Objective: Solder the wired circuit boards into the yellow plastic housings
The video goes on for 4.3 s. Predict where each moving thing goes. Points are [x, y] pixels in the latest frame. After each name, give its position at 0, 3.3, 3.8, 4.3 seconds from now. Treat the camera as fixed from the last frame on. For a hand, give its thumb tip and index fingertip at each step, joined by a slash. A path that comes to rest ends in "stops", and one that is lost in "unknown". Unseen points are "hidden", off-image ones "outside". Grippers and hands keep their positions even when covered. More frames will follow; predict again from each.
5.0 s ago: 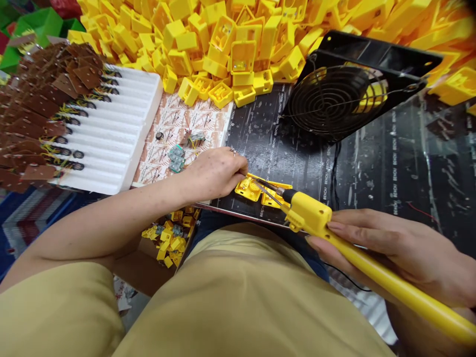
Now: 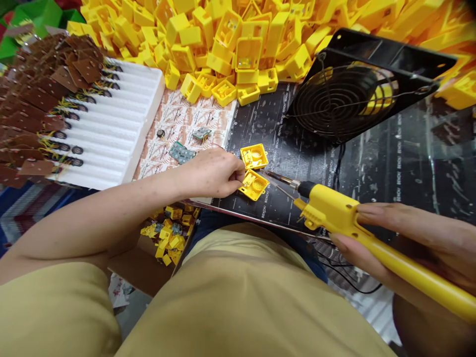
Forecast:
yellow soldering gun: [342, 218] hidden [373, 221] [365, 191]
yellow plastic housing: [254, 157] [264, 164] [258, 157] [272, 179]
left hand: [233, 181]/[236, 185] [249, 167]/[253, 168] [243, 194]/[269, 150] [245, 189]/[247, 154]

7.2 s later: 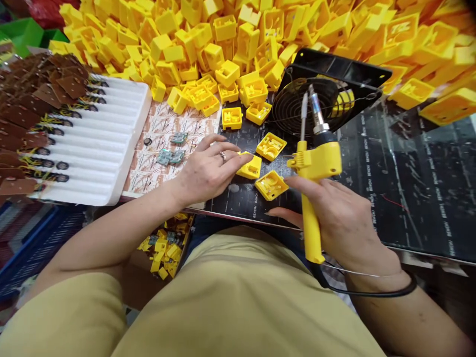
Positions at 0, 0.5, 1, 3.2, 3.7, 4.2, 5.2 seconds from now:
yellow soldering gun: [312, 167] [301, 169] [290, 174] [317, 187] [319, 194] [322, 202] [269, 211]
yellow plastic housing: [249, 167] [238, 170] [226, 189] [228, 190] stops
yellow plastic housing: [271, 185] [274, 195] [266, 199] [246, 198] stops
yellow plastic housing: [233, 157] [237, 161] [240, 165] stops
left hand: [236, 171]/[251, 162] [245, 169]/[246, 146] [219, 202]/[227, 177] [197, 139]/[198, 138] [203, 180]/[205, 185] [215, 180]/[216, 182] [215, 184]/[215, 187]
right hand: [277, 210]/[286, 183] [269, 203]/[274, 183] [266, 210]/[270, 186] [291, 208]/[289, 201] unknown

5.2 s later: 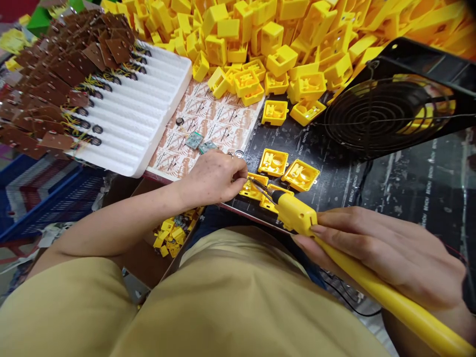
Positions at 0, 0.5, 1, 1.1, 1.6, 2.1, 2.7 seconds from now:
yellow soldering gun: [308, 221] [347, 218] [339, 220] [338, 220] [337, 222] [324, 226] [309, 231]
left hand: [241, 178]/[239, 180] [241, 175]/[241, 174] [231, 164]/[223, 166] [230, 166]/[225, 167] [231, 172]/[232, 174] [236, 186]/[238, 189] [235, 187]/[238, 190]
right hand: [300, 235]/[318, 241] [333, 235]/[363, 220] [335, 230]/[372, 210] [334, 230]/[371, 210] [336, 229]/[356, 210] unknown

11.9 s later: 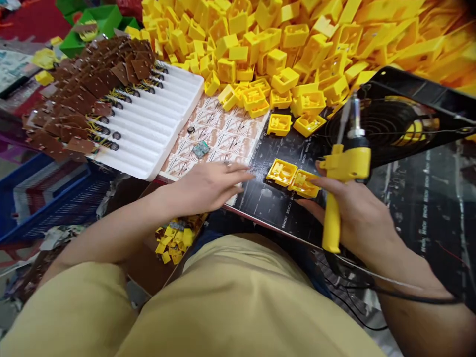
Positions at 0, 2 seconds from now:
yellow soldering gun: [340, 171] [297, 172]
yellow plastic housing: [282, 173] [271, 193]
yellow plastic housing: [305, 183] [288, 203]
left hand: [237, 189]/[249, 178] [231, 188]/[228, 189]
right hand: [304, 199]/[311, 183] [272, 206]/[277, 178]

